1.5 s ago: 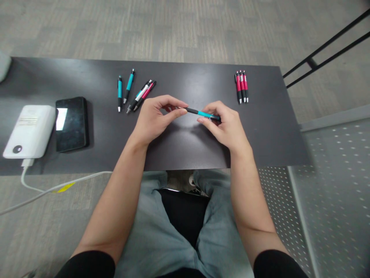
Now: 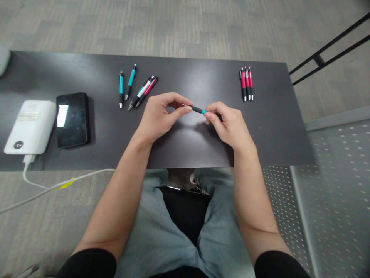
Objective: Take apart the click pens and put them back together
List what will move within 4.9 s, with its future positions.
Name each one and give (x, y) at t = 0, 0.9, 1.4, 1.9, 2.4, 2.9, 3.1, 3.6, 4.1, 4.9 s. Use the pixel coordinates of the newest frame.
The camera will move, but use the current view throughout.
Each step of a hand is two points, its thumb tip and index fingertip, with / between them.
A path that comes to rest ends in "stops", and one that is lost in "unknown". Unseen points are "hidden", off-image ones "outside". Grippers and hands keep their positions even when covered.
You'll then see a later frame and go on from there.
left hand: (205, 108)/(190, 107) (184, 102)/(176, 104) (191, 103)/(179, 104) (192, 110)/(183, 110) (192, 112)/(185, 111) (191, 112)/(184, 110) (190, 111)/(184, 110) (196, 108)/(184, 110) (190, 106)/(182, 116) (190, 101)/(181, 111)

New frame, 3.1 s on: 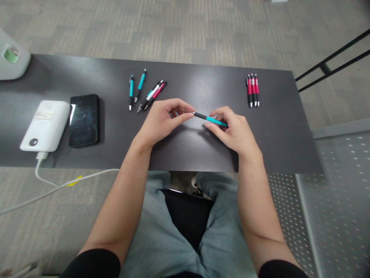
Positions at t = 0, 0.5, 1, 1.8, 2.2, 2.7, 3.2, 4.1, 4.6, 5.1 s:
teal click pen with black grip: (209, 119) (210, 116) (207, 118) (207, 117) (212, 112) (225, 109) (219, 111) (208, 115) (202, 115) (200, 112)
left hand: (197, 116)/(191, 114) (204, 112)/(190, 114) (197, 110)/(188, 119) (197, 105)/(187, 115) (195, 109)/(189, 113) (211, 124)/(204, 121) (212, 117)/(203, 117) (201, 91)/(193, 101) (198, 87)/(192, 99) (205, 96)/(192, 98)
right hand: (204, 122)/(207, 120) (207, 120)/(206, 120) (205, 119)/(204, 122) (206, 118)/(207, 125) (212, 114)/(216, 110) (218, 107)/(234, 86) (224, 106)/(227, 98) (204, 120)/(210, 126) (203, 114)/(200, 125) (200, 112)/(199, 121)

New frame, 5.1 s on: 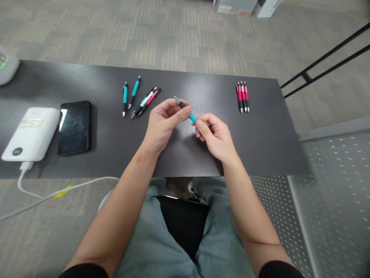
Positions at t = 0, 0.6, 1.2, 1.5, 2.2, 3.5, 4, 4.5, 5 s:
teal click pen with black grip: (193, 118) (207, 117) (258, 106) (257, 98) (249, 96) stops
teal click pen with black grip: (135, 91) (135, 91) (135, 91) (135, 91) (135, 91) (191, 92) (195, 98) (197, 96) (189, 100)
left hand: (196, 103)/(185, 105) (208, 119)/(191, 117) (196, 122)/(194, 126) (196, 121)/(194, 127) (158, 102)/(161, 102) (182, 107)/(181, 112) (197, 112)/(189, 120) (203, 110)/(191, 118) (130, 103)/(119, 93)
right hand: (192, 119)/(193, 127) (206, 116)/(213, 116) (255, 90)/(253, 97) (251, 88)/(254, 89) (273, 86)/(278, 98) (196, 83)/(205, 76) (191, 76)/(189, 72) (195, 73)/(198, 72) (191, 86)/(196, 79)

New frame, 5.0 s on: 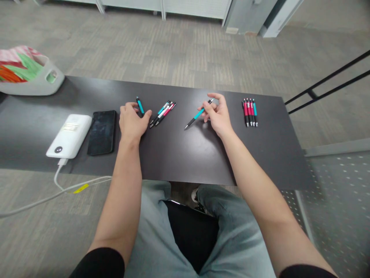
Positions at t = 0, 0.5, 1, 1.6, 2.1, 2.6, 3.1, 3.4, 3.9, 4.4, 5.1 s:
teal click pen with black grip: (199, 114) (183, 122) (173, 112) (173, 112) (173, 112) (173, 112) (182, 119) (155, 92) (123, 105) (117, 109) (118, 113)
teal click pen with black grip: (140, 107) (144, 108) (168, 99) (197, 112) (198, 113) (199, 113) (206, 114) (214, 110) (213, 109) (213, 110) (211, 112)
left hand: (146, 113)/(139, 104) (140, 117)/(141, 115) (166, 109)/(162, 108) (200, 120)/(193, 120) (207, 116)/(195, 124) (200, 119)/(195, 122) (176, 122)/(177, 123) (163, 92)/(161, 94) (88, 78)/(123, 114) (87, 84)/(117, 116) (93, 89)/(114, 118)
right hand: (201, 102)/(206, 95) (187, 119)/(187, 109) (184, 117)/(187, 104) (192, 103)/(195, 93) (194, 102)/(200, 92) (190, 105)/(199, 90) (203, 99)/(203, 100) (211, 96)/(210, 96) (212, 93)/(211, 97) (212, 93)/(212, 97) (210, 95)/(212, 100)

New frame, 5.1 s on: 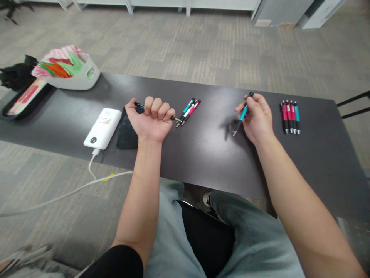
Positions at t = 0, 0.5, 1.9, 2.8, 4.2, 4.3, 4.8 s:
teal click pen with black grip: (148, 110) (140, 111) (167, 110) (242, 122) (234, 141) (230, 140) (233, 140)
teal click pen with black grip: (243, 114) (225, 121) (205, 116) stops
left hand: (128, 85)/(144, 114) (120, 87)/(134, 115) (147, 85)/(156, 110) (247, 111)/(234, 119) (236, 145)/(225, 151) (233, 143)/(226, 143) (235, 142)/(228, 144)
right hand: (245, 95)/(244, 100) (219, 111)/(231, 105) (206, 106)/(211, 104) (260, 125)/(250, 142) (240, 140)/(238, 147) (237, 140)/(237, 144) (244, 137)/(248, 148)

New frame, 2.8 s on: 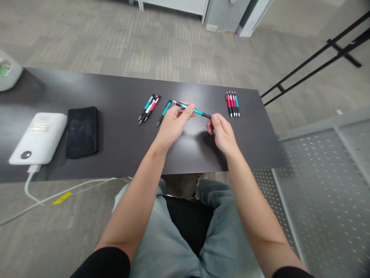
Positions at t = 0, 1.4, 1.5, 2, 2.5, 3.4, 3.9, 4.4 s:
teal click pen with black grip: (195, 111) (190, 130) (188, 130) (190, 128) (191, 129) (188, 128) (181, 125) (184, 128)
left hand: (199, 102)/(191, 110) (197, 132)/(190, 140) (194, 131)/(190, 132) (195, 130)/(191, 133) (196, 129)/(191, 135) (190, 128)/(189, 132) (183, 128)/(183, 127) (186, 130)/(186, 129)
right hand: (209, 112)/(207, 128) (199, 127)/(200, 134) (197, 128)/(199, 132) (200, 124)/(207, 133) (200, 126)/(204, 133) (200, 127)/(198, 123) (199, 131)/(199, 126) (196, 130)/(195, 127)

